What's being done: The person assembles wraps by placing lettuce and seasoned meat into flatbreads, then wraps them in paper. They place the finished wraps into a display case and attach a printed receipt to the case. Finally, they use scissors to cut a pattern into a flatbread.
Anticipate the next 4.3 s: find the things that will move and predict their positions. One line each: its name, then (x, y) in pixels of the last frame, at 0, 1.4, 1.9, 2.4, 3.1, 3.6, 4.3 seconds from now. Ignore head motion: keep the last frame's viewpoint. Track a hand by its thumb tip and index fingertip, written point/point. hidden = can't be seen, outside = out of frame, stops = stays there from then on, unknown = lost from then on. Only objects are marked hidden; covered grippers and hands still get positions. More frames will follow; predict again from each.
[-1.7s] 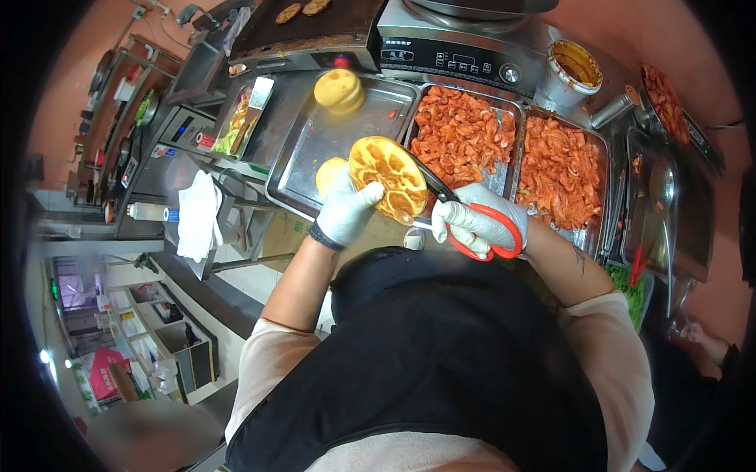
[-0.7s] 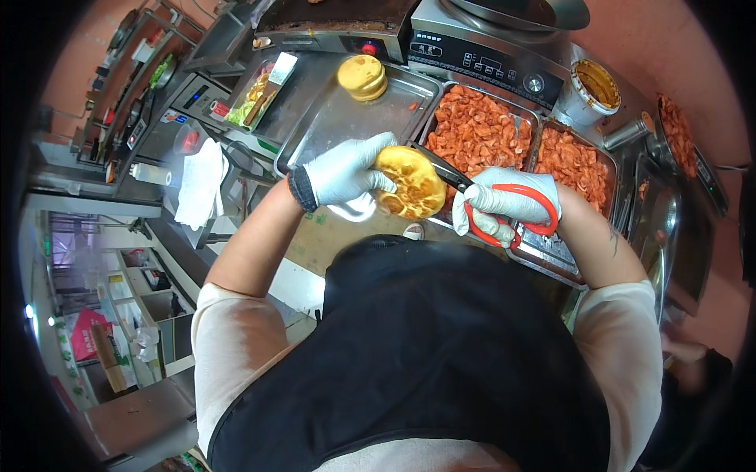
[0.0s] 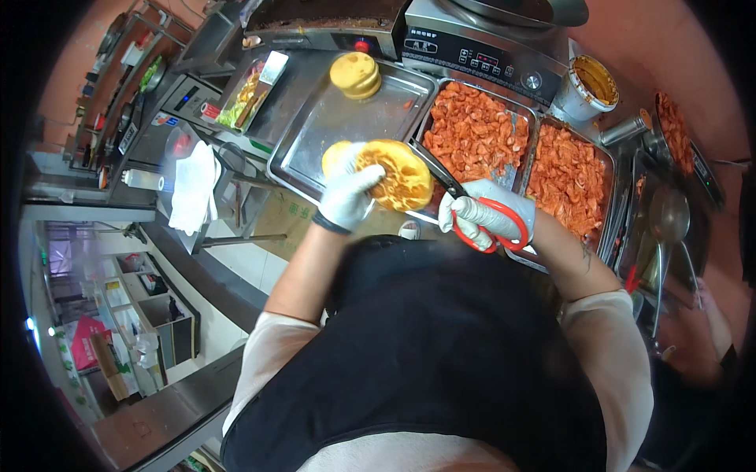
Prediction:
flatbread with dark brown pattern: (395, 175) (384, 172) (389, 175) (387, 174) (340, 162) (355, 164) (355, 164)
yellow flatbread with brown spots: (353, 70) (353, 70) (353, 70) (353, 70) (353, 70) (362, 79) (372, 91)
left hand: (381, 172)/(384, 147) (389, 184)/(386, 152) (377, 183)/(381, 160) (388, 184)/(387, 159) (339, 158)/(330, 152) (347, 139)/(339, 128) (361, 109)/(358, 106)
right hand: (451, 198)/(452, 227) (430, 203)/(440, 224) (426, 220)/(435, 229) (444, 236)/(446, 219) (454, 212)/(462, 223) (463, 198)/(467, 216) (460, 211)/(462, 227)

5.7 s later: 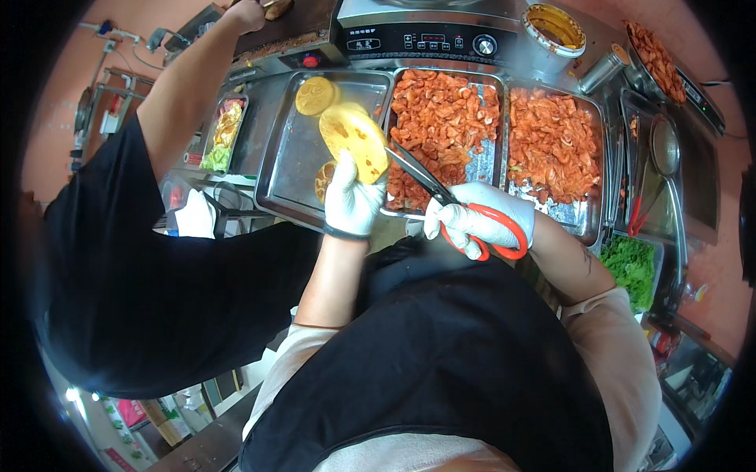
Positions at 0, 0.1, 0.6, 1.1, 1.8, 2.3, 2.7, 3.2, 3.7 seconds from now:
red-handled scissors: (455, 205) (457, 205) (452, 186) (460, 193) (463, 205) (463, 204) (454, 202) (445, 198) (442, 203)
yellow flatbread with brown spots: (354, 143) (359, 142) (381, 149) (387, 167) (383, 194) (388, 206) (370, 189) (371, 183) (382, 195)
left hand: (339, 153)/(355, 133) (342, 154)/(356, 130) (372, 163)/(378, 137) (378, 174)/(377, 140) (379, 197)/(379, 157) (375, 199)/(383, 166) (364, 194)/(372, 144) (375, 197)/(370, 158) (384, 208)/(381, 167)
right hand: (437, 205)/(436, 231) (440, 201)/(438, 231) (430, 181)/(435, 215) (437, 198)/(442, 220) (437, 216)/(453, 236) (443, 213)/(466, 242) (432, 198)/(447, 231) (429, 211)/(432, 229) (426, 207)/(445, 237)

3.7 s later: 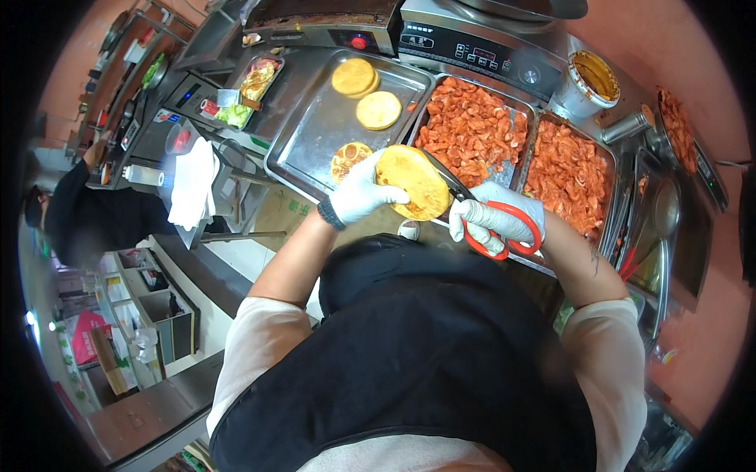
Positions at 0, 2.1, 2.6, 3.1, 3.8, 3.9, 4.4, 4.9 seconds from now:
red-handled scissors: (471, 203) (448, 194) (454, 202) (467, 194) (459, 187) (460, 192) (441, 173) (455, 182)
yellow flatbread with brown spots: (412, 183) (384, 168) (375, 174) (347, 160) (335, 141) stops
left hand: (407, 198)/(412, 158) (386, 187)/(390, 144) (379, 184)/(388, 152) (353, 173)/(352, 144) (387, 122)/(364, 105) (392, 121)/(371, 108) (356, 118)/(372, 107) (359, 124)/(370, 106)
right hand: (458, 202)/(463, 237) (437, 182)/(437, 225) (431, 203)/(443, 229) (452, 193)/(457, 217) (449, 183)/(449, 213) (448, 185)/(447, 214) (423, 169)/(423, 193) (445, 176)/(434, 212)

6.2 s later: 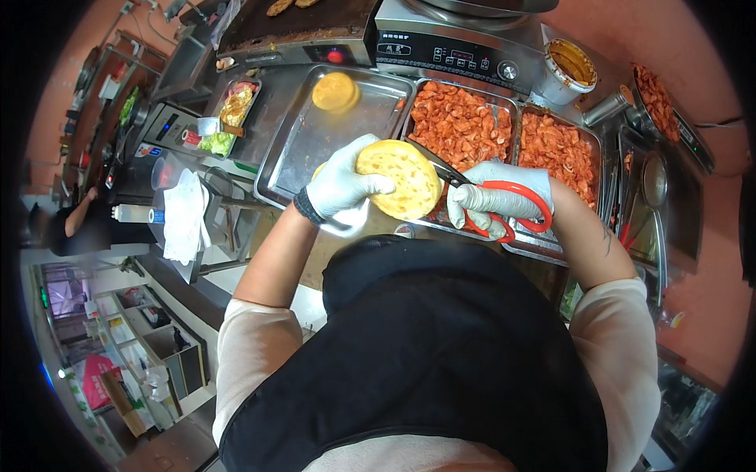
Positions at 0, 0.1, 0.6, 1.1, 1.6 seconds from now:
red-handled scissors: (472, 190) (471, 192) (460, 196) (448, 193) (450, 192)
pale yellow flatbread: (399, 179) (399, 184) (389, 190) (381, 157) (381, 171)
left hand: (392, 186)/(392, 154) (392, 190)/(394, 159) (383, 189)/(393, 156) (386, 172)/(378, 137) (385, 184)/(377, 146)
right hand: (448, 191)/(464, 223) (448, 189)/(477, 225) (442, 189)/(459, 232) (422, 183)/(424, 216) (428, 187)/(441, 225)

